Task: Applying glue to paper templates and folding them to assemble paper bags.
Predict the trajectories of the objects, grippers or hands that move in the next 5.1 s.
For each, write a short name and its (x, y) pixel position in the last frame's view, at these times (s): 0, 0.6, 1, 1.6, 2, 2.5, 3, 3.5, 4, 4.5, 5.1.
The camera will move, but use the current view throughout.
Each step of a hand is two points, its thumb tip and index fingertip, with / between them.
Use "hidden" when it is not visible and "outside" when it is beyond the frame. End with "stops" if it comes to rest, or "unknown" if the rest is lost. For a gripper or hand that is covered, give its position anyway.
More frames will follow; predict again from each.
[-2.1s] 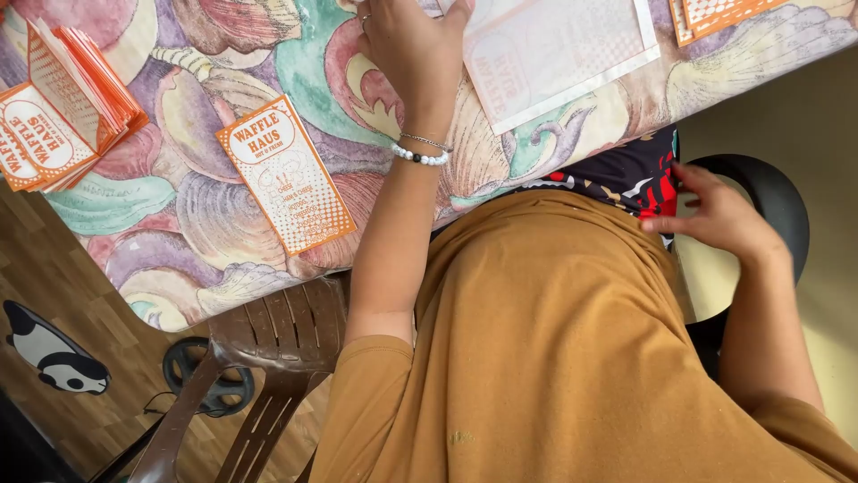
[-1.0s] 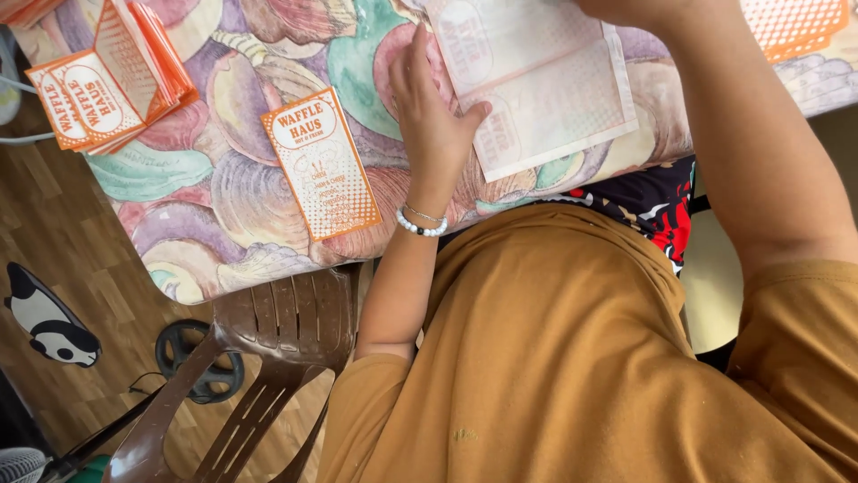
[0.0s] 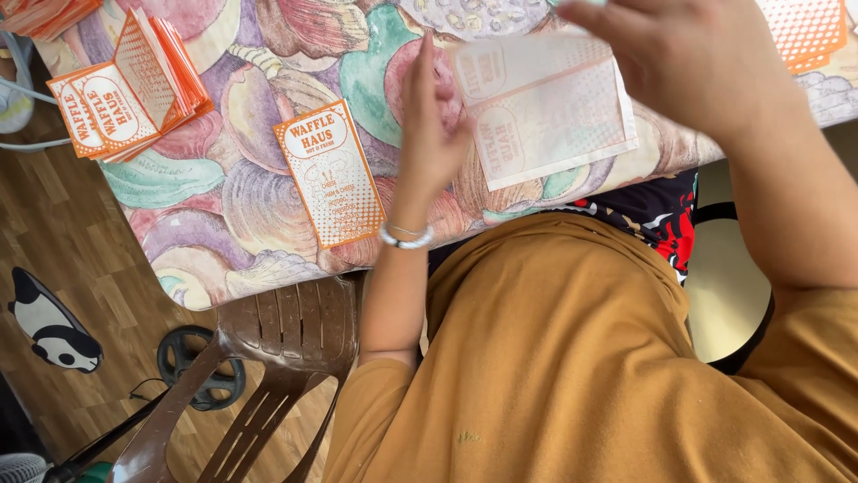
orange and white Waffle Haus paper bag: (547, 107) (587, 132) (638, 128) (639, 150) (637, 155) (639, 164) (605, 169) (625, 141) (681, 125) (683, 126) (700, 129)
left hand: (463, 116)/(426, 37) (582, 113)/(610, 27) (627, 126)/(610, 109) (587, 130)/(580, 107) (584, 137)/(578, 119) (581, 134)/(576, 127) (588, 135)/(576, 134) (516, 107)/(517, 100) (592, 83)/(577, 68) (569, 95)/(567, 83) (568, 99)/(569, 89)

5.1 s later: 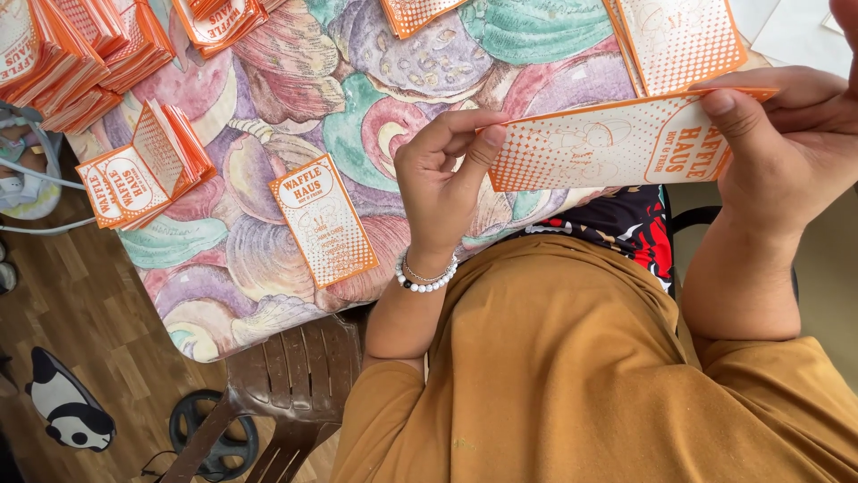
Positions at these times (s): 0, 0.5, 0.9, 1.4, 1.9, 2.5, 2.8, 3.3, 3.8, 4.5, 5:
orange and white Waffle Haus paper bag: (617, 141) (558, 140) (544, 140) (515, 126) (526, 124) (531, 110) (558, 68) (692, 28) (676, 21) stops
orange and white Waffle Haus paper bag: (323, 220) (323, 220) (323, 220) (323, 220) (323, 220) (323, 220) (323, 220) (317, 210) (318, 213) (468, 101) (488, 95)
left hand: (498, 129)/(499, 121) (515, 126)/(515, 116) (454, 129)/(455, 122) (418, 128)/(419, 125) (424, 129)/(423, 123) (419, 118)/(415, 110) (458, 110)/(455, 104) (381, 221)/(316, 208) (356, 225)/(339, 214) (452, 136)/(407, 107) (490, 126)/(461, 96)
right hand: (710, 82)/(803, 12) (555, 138)/(581, 82) (661, 62)/(681, 65) (642, 79)/outside (618, 70)/outside (649, 67)/outside (541, 144)/(589, 65) (724, 15)/(754, 14) (687, 81)/(732, 13) (502, 146)/(557, 53) (534, 157)/(540, 93)

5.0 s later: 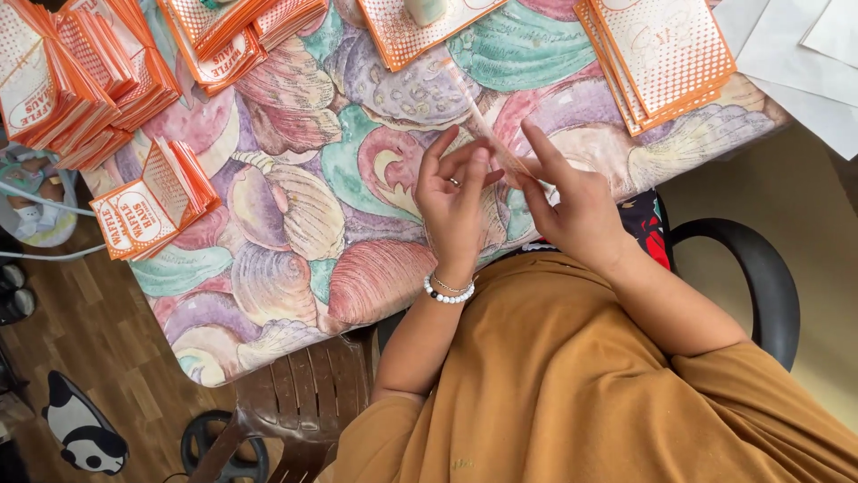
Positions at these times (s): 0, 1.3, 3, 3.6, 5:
orange and white Waffle Haus paper bag: (480, 123) (540, 103) (522, 117) (518, 125) (526, 133)
white glue bottle with red tip: hidden outside (773, 128) (520, 188) (557, 171)
left hand: (483, 154)/(454, 126) (496, 146)/(519, 123) (526, 196)/(553, 124) (516, 207)/(544, 137) (515, 206)/(543, 138)
right hand: (527, 181)/(529, 122) (623, 61)/(652, 27) (854, 134)/(833, 158) (548, 176)/(574, 169) (593, 160)/(656, 152)

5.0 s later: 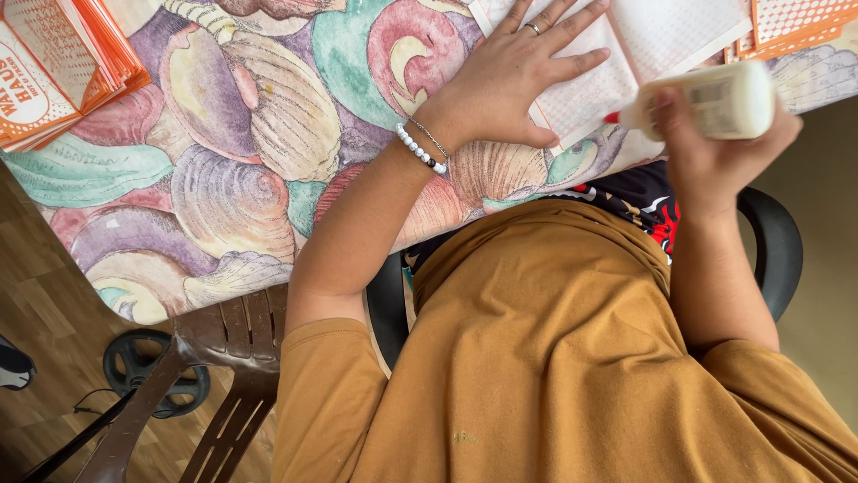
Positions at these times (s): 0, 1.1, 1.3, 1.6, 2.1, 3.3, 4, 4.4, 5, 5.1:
orange and white Waffle Haus paper bag: (617, 43) (618, 44) (620, 47) (618, 45) (619, 48) (568, 20) (571, 50) (574, 53) (578, 56) (579, 58)
white glue bottle with red tip: (704, 105) (756, 78) (717, 100) (754, 80) (774, 81) (856, 100) (639, 150) (634, 148) (618, 153) (602, 161)
left hand: (549, 141)/(605, 56) (553, 144)/(605, 57) (553, 148)/(608, 57) (553, 144)/(606, 56) (552, 144)/(607, 55) (578, 128)/(610, 86) (533, 157)/(515, 131) (535, 152)/(515, 123) stops
right hand: (664, 95)/(753, 97) (723, 72)/(810, 73) (684, 98)/(770, 101) (723, 73)/(808, 79) (739, 69)/(804, 58) (771, 94)/(828, 104) (563, 151)/(608, 151) (579, 136)/(623, 142) (570, 141)/(608, 151) (558, 149)/(590, 140)

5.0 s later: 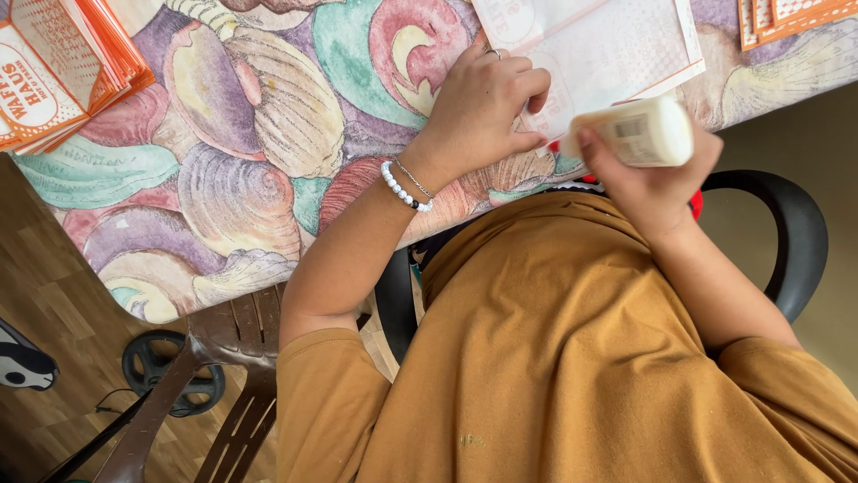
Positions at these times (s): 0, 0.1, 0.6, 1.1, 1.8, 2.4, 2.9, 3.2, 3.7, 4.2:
orange and white Waffle Haus paper bag: (587, 40) (589, 42) (589, 45) (593, 52) (599, 55) (602, 60) stops
white glue bottle with red tip: (633, 134) (615, 144) (709, 106) (713, 107) (742, 96) (782, 84) (785, 86) (764, 94) (806, 75) (812, 75)
right hand: (581, 128)/(621, 138) (568, 137)/(601, 127) (665, 105)/(758, 108) (667, 104)/(761, 106) (695, 91)/(791, 96) (741, 55)/(762, 59) (743, 59)/(773, 61) (719, 86)/(821, 87) (771, 45)/(807, 35) (787, 38)/(811, 35)

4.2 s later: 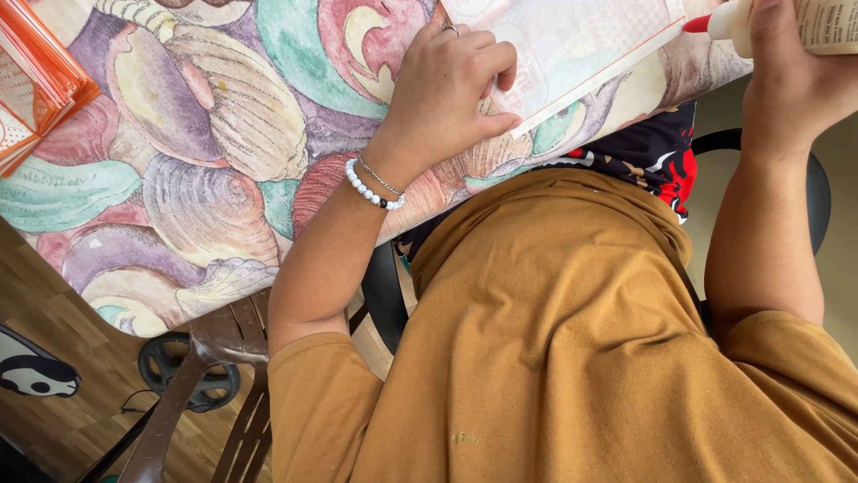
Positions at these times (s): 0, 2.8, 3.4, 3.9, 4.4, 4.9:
orange and white Waffle Haus paper bag: (566, 27) (594, 61) (684, 77) (670, 113) (665, 125) (692, 127)
white glue bottle with red tip: (804, 20) hidden outside hidden hidden hidden
left hand: (518, 120)/(496, 91) (537, 74)/(526, 39) (612, 104)/(590, 36) (625, 72)/(605, 40) (606, 81)/(593, 67) (651, 90)/(642, 77)
right hand: outside outside (692, 12)/outside (728, 36)/outside (736, 46)/outside (773, 65)/outside

